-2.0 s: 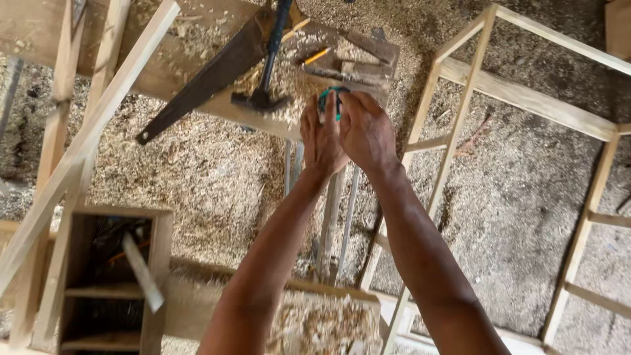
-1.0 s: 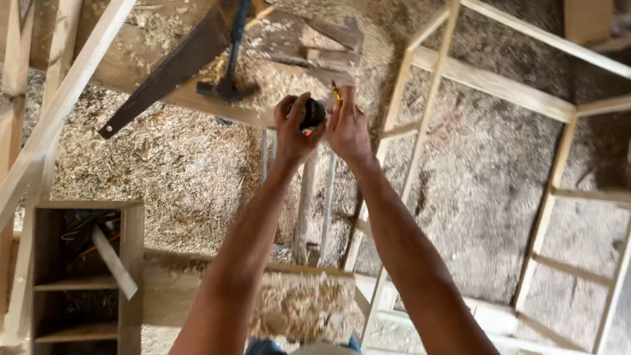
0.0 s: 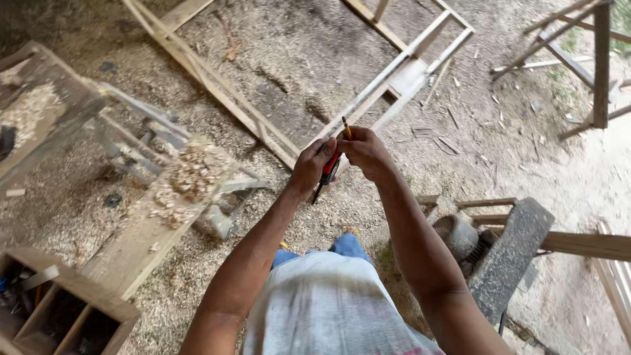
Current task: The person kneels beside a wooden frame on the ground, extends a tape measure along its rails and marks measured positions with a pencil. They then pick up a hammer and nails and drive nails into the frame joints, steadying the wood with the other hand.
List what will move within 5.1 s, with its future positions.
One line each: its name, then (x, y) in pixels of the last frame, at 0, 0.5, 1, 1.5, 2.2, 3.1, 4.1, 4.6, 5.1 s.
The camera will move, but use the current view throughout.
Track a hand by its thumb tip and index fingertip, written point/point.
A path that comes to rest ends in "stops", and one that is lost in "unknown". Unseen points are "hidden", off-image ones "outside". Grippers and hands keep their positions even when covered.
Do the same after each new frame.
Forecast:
teal, red and black tape measure: (330, 166) (409, 181) (417, 119) (433, 62) (425, 45) (415, 44) (382, 72) stops
short yellow pencil: (347, 128) (535, 117) (494, 66) (502, 5) (463, 24) (442, 29) (415, 43) (416, 41) (413, 46)
left hand: (330, 140)/(338, 151) (427, 171)/(399, 177) (435, 109)/(419, 123) (450, 49)/(427, 63) (432, 39)/(420, 45) (419, 41)/(416, 45) (383, 70)/(380, 73) (379, 72)/(378, 74) (387, 68)/(378, 75)
right hand: (333, 142)/(339, 145) (504, 118)/(495, 127) (469, 75)/(475, 73) (482, 14)/(482, 27) (453, 31)/(455, 40) (436, 29)/(429, 38) (406, 50)/(405, 50) (407, 48)/(408, 48) (405, 53)/(405, 52)

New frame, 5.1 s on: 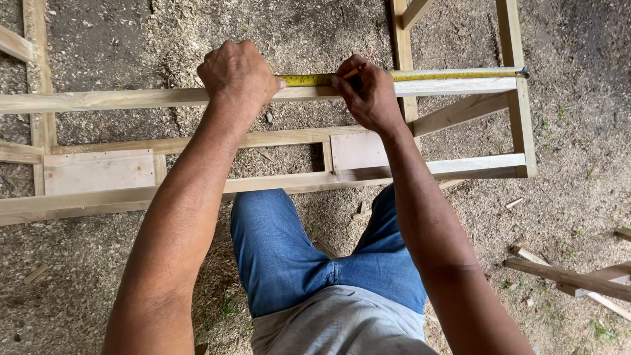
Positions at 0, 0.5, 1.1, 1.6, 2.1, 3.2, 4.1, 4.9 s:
teal, red and black tape measure: (254, 80) (254, 81) (297, 104) (307, 154) (302, 158) (295, 157) (293, 157) (293, 162)
short yellow pencil: (351, 73) (349, 72) (408, 99) (424, 136) (372, 157) (354, 161) (354, 161) (367, 138)
left hand: (278, 82)/(246, 80) (280, 82)/(244, 81) (319, 111)/(292, 119) (332, 160)/(300, 155) (333, 165)/(300, 156) (301, 162)/(289, 158) (309, 165)/(287, 158) (314, 163)/(289, 162)
right hand: (333, 80)/(339, 80) (334, 79)/(338, 79) (384, 98)/(385, 101) (404, 137)/(405, 142) (356, 162)/(359, 161) (342, 166)/(344, 165) (340, 166)/(342, 164) (349, 139)/(352, 141)

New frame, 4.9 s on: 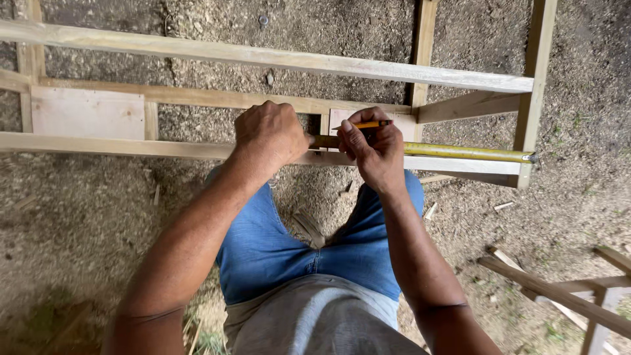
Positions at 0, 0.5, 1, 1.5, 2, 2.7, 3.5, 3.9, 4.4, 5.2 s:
teal, red and black tape measure: (286, 136) (304, 132) (214, 190) (390, 141) outside hidden hidden hidden hidden hidden
short yellow pencil: (365, 125) (412, 126) (327, 125) hidden hidden hidden hidden hidden hidden hidden
left hand: (307, 141)/(282, 136) (340, 136)/(294, 134) (266, 167)/(206, 190) (534, 96)/(408, 124) unknown
right hand: (346, 124)/(348, 126) (373, 127)/(378, 128) (241, 151)/(291, 165) unknown

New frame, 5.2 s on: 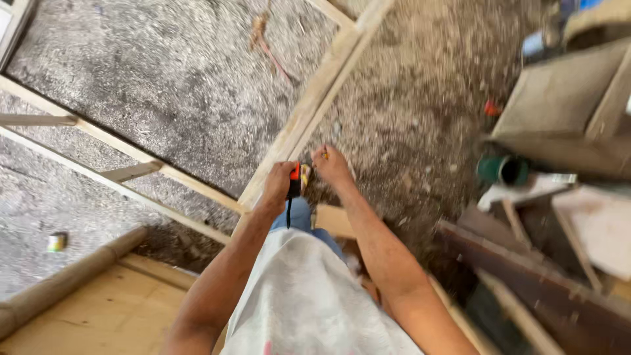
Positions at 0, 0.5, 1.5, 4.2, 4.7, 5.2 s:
teal, red and black tape measure: (294, 179) (303, 152) (282, 139) hidden hidden hidden
large rectangular wooden frame: (177, 99) (177, 99) (219, 71) hidden hidden outside
left hand: (293, 164)/(296, 166) (291, 133)/(298, 139) (265, 141)/(261, 125) unknown
right hand: (308, 146)/(311, 152) (305, 119)/(309, 130) (295, 63)/(299, 57) unknown

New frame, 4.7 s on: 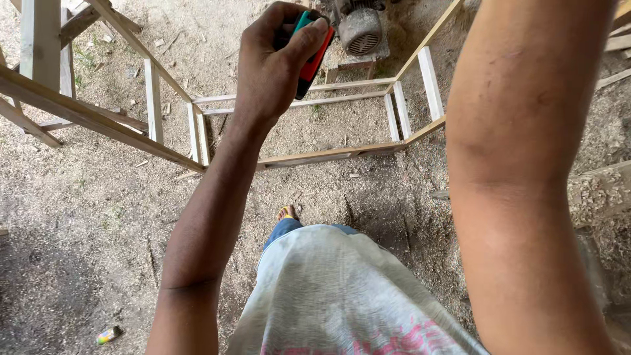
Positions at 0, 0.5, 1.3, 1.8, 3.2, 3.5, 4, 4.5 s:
teal, red and black tape measure: (311, 49) (329, 51) (308, 134) (339, 152) (316, 162) stops
short yellow pencil: hidden hidden (416, 114) (381, 152) (350, 162) stops
left hand: (320, 26)/(315, 21) (345, 50)/(335, 44) (326, 134)/(310, 137) (347, 149)/(339, 150) (321, 160)/(315, 163) (328, 163)/(314, 164) stops

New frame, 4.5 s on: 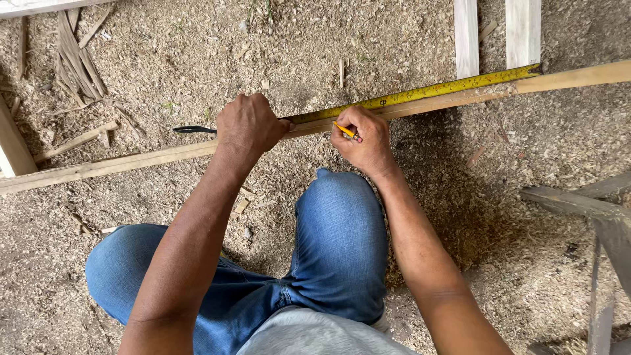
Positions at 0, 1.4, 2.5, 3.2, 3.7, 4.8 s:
teal, red and black tape measure: (261, 125) outside outside outside outside outside
short yellow pencil: (347, 131) outside outside outside stops
left hand: (290, 126)/(259, 129) outside outside outside outside outside
right hand: (334, 126)/(342, 125) outside outside outside outside outside

